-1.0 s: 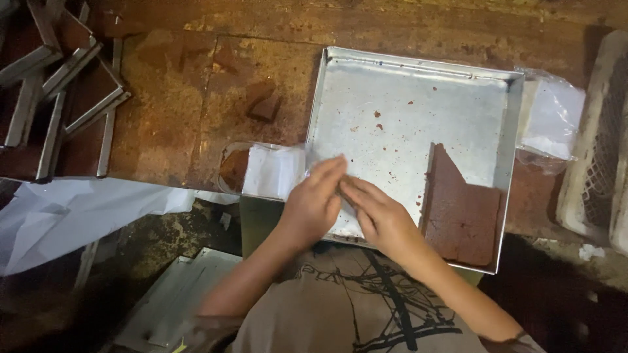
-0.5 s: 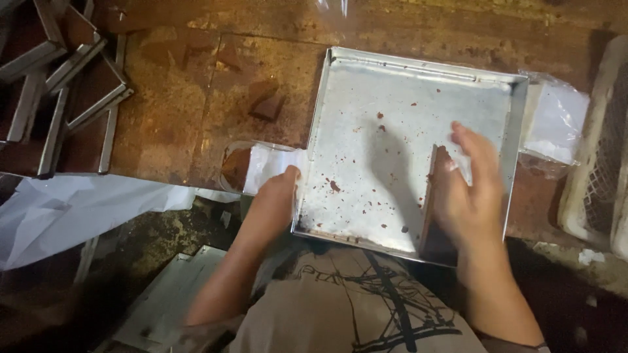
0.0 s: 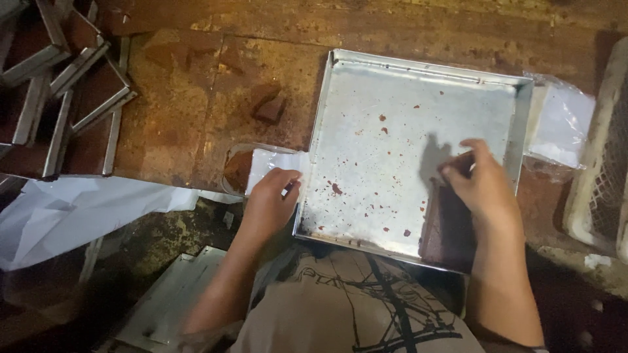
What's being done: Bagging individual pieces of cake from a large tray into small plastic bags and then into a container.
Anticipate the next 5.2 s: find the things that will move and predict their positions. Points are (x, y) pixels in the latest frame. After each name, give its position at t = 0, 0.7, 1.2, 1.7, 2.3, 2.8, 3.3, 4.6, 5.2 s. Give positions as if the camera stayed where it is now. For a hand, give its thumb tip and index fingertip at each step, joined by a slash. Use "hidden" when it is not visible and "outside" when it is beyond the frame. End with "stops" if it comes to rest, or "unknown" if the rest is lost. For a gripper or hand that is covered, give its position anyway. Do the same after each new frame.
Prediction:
triangular brown cake piece: (457, 165) (345, 176) hidden hidden hidden hidden hidden hidden hidden
triangular brown cake piece: (455, 202) (455, 202) (455, 202) (450, 201) (423, 174) (353, 198) (435, 161) hidden hidden
triangular brown cake piece: (443, 214) (443, 214) (443, 214) (443, 214) (443, 214) (443, 214) (443, 214) (341, 189) hidden
triangular brown cake piece: (491, 209) (491, 209) (491, 209) (491, 209) (491, 209) (491, 209) (491, 209) (491, 209) (483, 195)
triangular brown cake piece: (477, 222) (477, 222) (477, 222) (477, 222) (477, 222) (477, 222) (477, 222) (477, 222) (470, 211)
small clear plastic bag: hidden hidden hidden hidden hidden (327, 174) (436, 147) hidden hidden
left hand: (297, 185)/(299, 175) (358, 221)/(383, 199) (293, 187)/(287, 187) (295, 176)/(301, 169) (321, 202)/(334, 169) (338, 196)/(354, 180) (306, 188)/(305, 188) (357, 232)/(382, 218) (292, 190)/(289, 189)
right hand: (448, 171)/(460, 147) (359, 205)/(349, 181) (470, 174)/(475, 150) (445, 213)/(446, 197) (420, 184)/(438, 162) (373, 216)/(358, 186) (424, 189)/(434, 157) (376, 228)/(366, 221) (460, 203)/(478, 173)

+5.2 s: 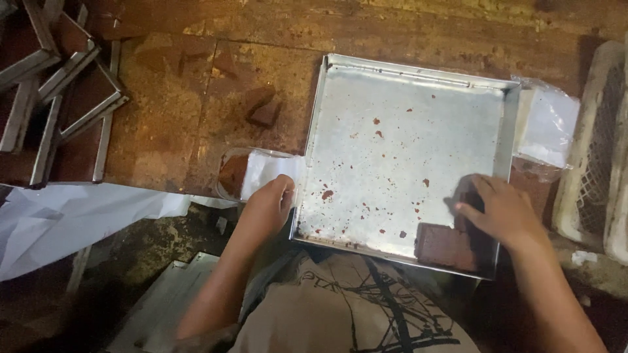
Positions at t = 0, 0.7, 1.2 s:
triangular brown cake piece: (477, 194) (428, 156) (349, 203)
triangular brown cake piece: (465, 210) (419, 179) hidden
small clear plastic bag: hidden (298, 171) (323, 182)
left hand: (289, 192)/(287, 192) (292, 200)/(310, 183) (337, 214)/(358, 188)
right hand: (455, 203)/(472, 172) (438, 172)/(449, 164) (362, 217)/(356, 202)

